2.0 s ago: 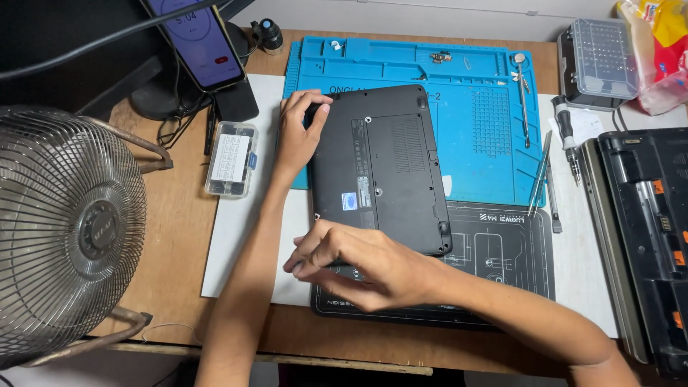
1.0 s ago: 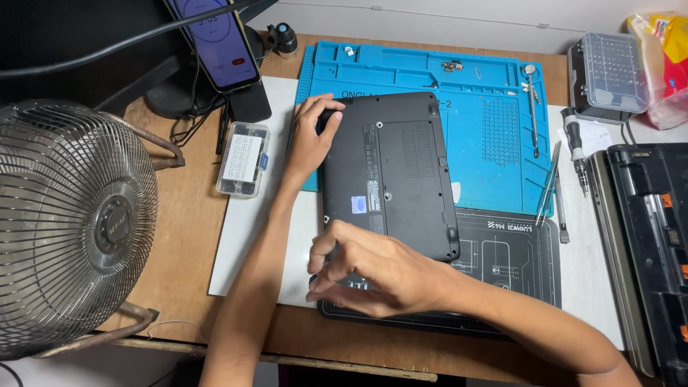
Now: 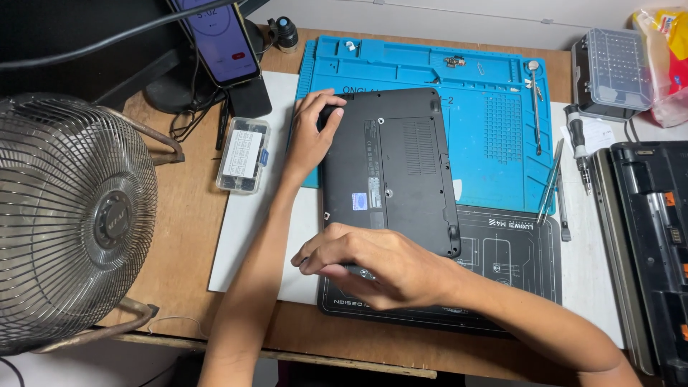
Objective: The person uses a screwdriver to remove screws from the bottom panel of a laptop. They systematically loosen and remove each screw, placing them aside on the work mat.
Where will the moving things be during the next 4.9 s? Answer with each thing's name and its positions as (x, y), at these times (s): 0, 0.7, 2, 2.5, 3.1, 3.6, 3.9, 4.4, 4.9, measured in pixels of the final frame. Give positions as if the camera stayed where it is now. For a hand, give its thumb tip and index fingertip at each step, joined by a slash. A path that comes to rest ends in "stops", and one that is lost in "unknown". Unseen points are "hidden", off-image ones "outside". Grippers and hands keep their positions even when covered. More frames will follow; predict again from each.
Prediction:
black precision screwdriver with blue cap: (310, 262) (442, 83) (476, 33) (473, 37) (478, 39) (472, 40) (473, 41) (470, 45) (444, 29)
right hand: (326, 272)/(311, 267) (480, 67)/(514, 55) (487, 11)/outside (482, 12)/outside (478, 12)/outside (482, 13)/(497, 1) (484, 13)/(501, 0) (472, 16)/(497, 5) (437, 24)/outside

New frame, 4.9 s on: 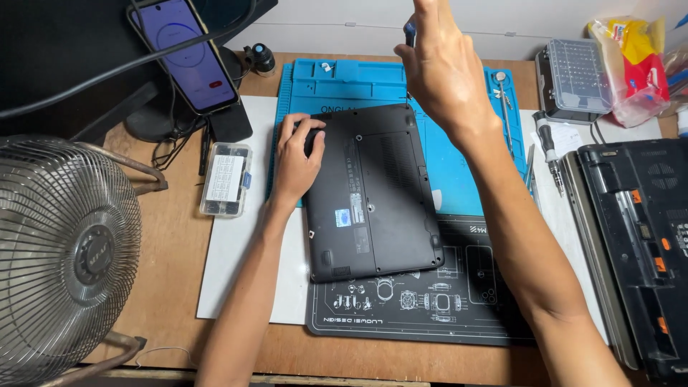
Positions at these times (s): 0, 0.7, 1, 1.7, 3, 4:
black precision screwdriver with blue cap: (410, 52) (396, 58) (391, 44) (369, 58) (336, 135) (391, 283)
left hand: (320, 134)/(324, 127) (320, 133)/(323, 127) (319, 133)/(323, 127) (324, 136)/(325, 127) (335, 163)/(338, 145) (342, 161)/(347, 148)
right hand: (403, 48)/outside (391, 42)/(403, 9) (385, 24)/outside (363, 36)/(388, 3) (339, 136)/(355, 102) (393, 301)/(388, 303)

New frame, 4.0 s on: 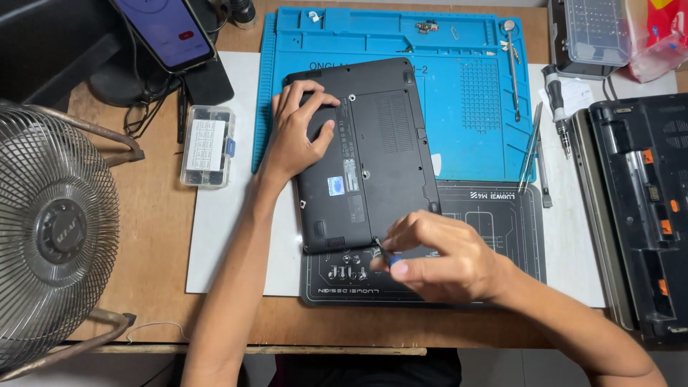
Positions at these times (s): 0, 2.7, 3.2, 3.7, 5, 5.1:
black precision screwdriver with blue cap: (387, 255) (401, 253) (398, 257) (394, 258) (379, 236) (381, 234)
left hand: (332, 123)/(337, 109) (405, 257)/(415, 264) (400, 258)/(401, 260) (401, 265)/(396, 258) (385, 250)/(390, 239) (382, 241)/(386, 242)

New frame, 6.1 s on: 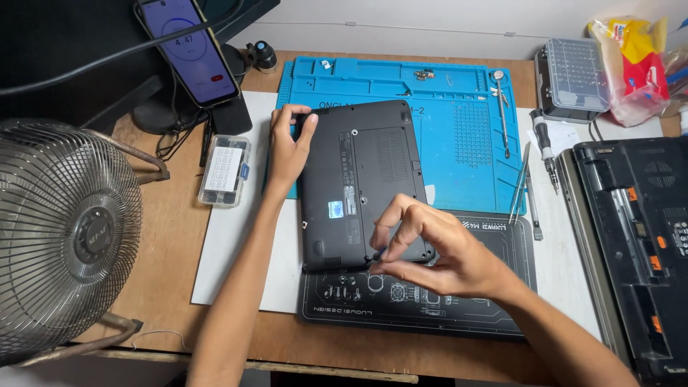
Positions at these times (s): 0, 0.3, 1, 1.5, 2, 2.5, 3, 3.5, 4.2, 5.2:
black precision screwdriver with blue cap: (378, 257) (376, 260) (371, 245) (397, 217) (367, 137) (277, 83) (272, 64) (274, 73) (267, 69) (300, 71)
left hand: (312, 118)/(310, 113) (315, 118)/(311, 113) (283, 112)/(295, 114) (287, 115)/(298, 120) (286, 118)/(297, 116) (283, 127)/(294, 115) (285, 119)/(287, 122) (282, 119)/(284, 120) (284, 120)/(286, 120) (298, 122)/(294, 125)
right hand: (379, 272)/(387, 259) (376, 278)/(383, 262) (386, 251)/(384, 238) (416, 217)/(437, 197) (387, 125)/(409, 107) (287, 71)/(299, 50) (280, 49)/(292, 29) (277, 58)/(282, 42) (262, 60)/(264, 30) (306, 57)/(328, 28)

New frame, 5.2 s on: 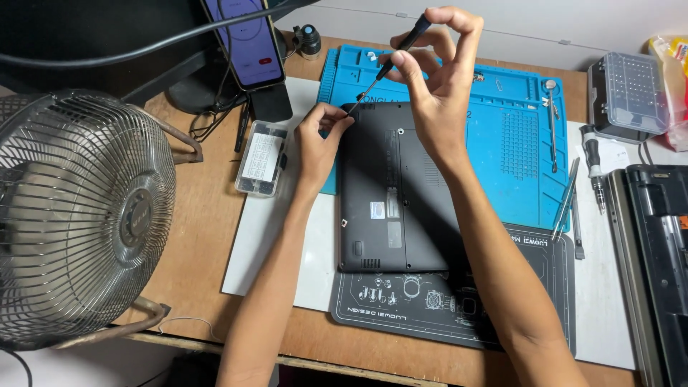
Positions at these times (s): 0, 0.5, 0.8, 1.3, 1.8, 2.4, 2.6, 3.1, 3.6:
black precision screwdriver with blue cap: (387, 67) (350, 96) (348, 104) (351, 96) (347, 96) (355, 95) (358, 96) (349, 95) (374, 71)
left hand: (351, 116)/(346, 120) (300, 97)/(328, 96) (300, 97)/(331, 98) (304, 96)/(336, 102) (304, 95)/(337, 105) stops
right hand: (395, 53)/(431, 23) (351, 98)/(355, 69) (346, 107)/(353, 80) (347, 102)/(352, 80) (343, 102)/(355, 78) (342, 102)/(357, 80) (342, 102)/(364, 81) (346, 102)/(356, 81) (367, 76)/(392, 43)

